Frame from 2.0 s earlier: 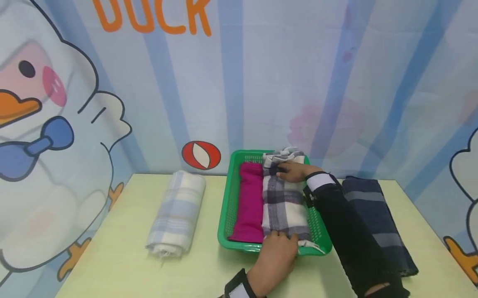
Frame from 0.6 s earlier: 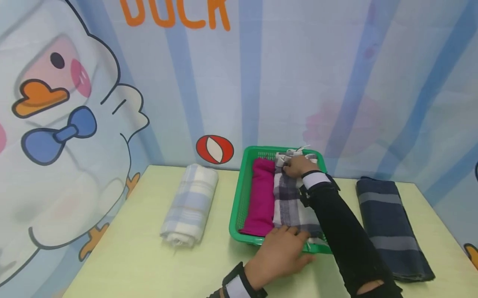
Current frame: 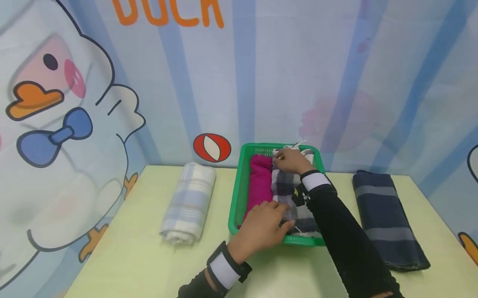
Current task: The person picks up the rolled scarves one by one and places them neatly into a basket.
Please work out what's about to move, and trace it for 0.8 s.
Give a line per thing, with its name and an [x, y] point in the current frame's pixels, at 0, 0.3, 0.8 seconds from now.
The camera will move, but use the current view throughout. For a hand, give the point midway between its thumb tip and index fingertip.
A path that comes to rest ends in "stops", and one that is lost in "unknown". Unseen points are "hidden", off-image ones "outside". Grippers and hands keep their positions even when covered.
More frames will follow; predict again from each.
left hand: [287, 211] [277, 204] [260, 190]

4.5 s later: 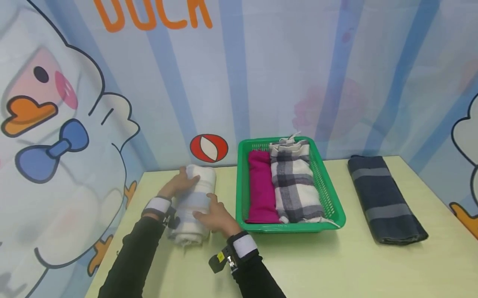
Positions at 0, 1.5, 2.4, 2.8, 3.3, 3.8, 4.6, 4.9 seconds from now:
white and light blue plaid scarf: [193, 204] [193, 205] [193, 201] [195, 196] [196, 192] [200, 187] [215, 175] [224, 174]
left hand: [193, 169] [192, 172] [191, 169] [195, 164] [197, 159] [195, 154] [205, 143] [211, 143]
right hand: [205, 198] [202, 210] [205, 205] [206, 201] [207, 199] [210, 194] [225, 180] [232, 179]

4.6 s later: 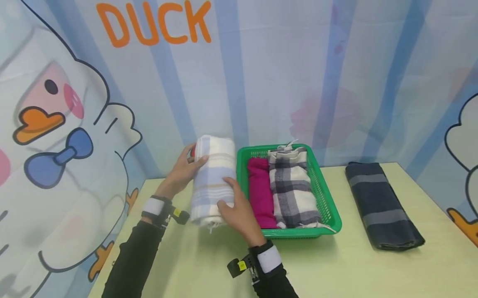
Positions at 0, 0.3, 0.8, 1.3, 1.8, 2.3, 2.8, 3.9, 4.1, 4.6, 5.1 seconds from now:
white and light blue plaid scarf: [213, 180] [221, 179] [233, 178] [245, 177] [256, 178] [265, 180] [264, 182] [262, 185] stops
left hand: [204, 149] [211, 149] [222, 153] [233, 160] [244, 166] [255, 172] [255, 174] [256, 169] stops
right hand: [224, 185] [231, 184] [241, 183] [254, 183] [264, 182] [272, 184] [272, 187] [269, 187] [269, 187] [268, 188] [268, 193]

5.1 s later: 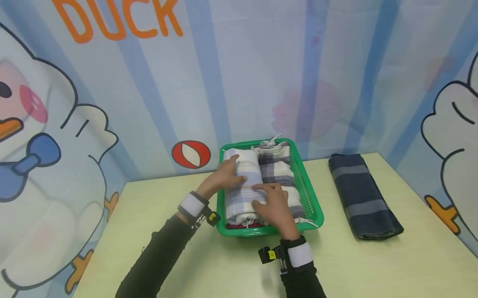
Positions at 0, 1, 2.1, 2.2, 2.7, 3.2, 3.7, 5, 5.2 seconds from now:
left hand: [241, 164] [246, 159] [254, 160] [255, 160] [261, 161] [271, 164] [277, 167] [305, 193] [312, 197]
right hand: [251, 191] [243, 204] [253, 193] [255, 191] [266, 178] [279, 171] [290, 165] [329, 158] [332, 158]

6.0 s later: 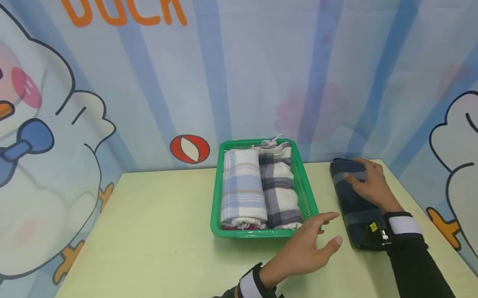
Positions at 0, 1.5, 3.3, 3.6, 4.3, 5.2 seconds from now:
navy scarf with gray stripes: [361, 204] [361, 204] [353, 210] [355, 212] [361, 214] [364, 208]
left hand: [332, 219] [342, 225] [340, 224] [343, 224] [350, 226] [357, 225]
right hand: [341, 166] [349, 172] unknown

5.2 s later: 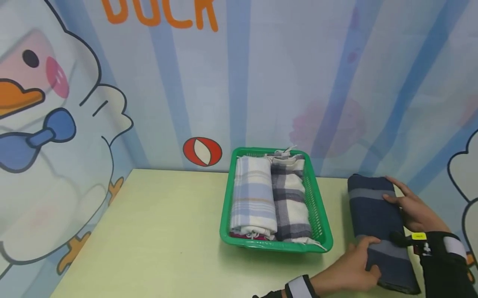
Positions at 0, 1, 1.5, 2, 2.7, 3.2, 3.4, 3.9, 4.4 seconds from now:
navy scarf with gray stripes: [379, 228] [366, 217] [347, 204] [322, 195] [299, 191] [291, 191] stops
left hand: [370, 246] [359, 241] [341, 233] [319, 225] [297, 219] [289, 217] [289, 219] [292, 223] [296, 226]
right hand: [371, 182] [361, 169] [345, 157] [322, 151] [301, 150] [294, 153] [293, 154] [291, 155] [273, 159]

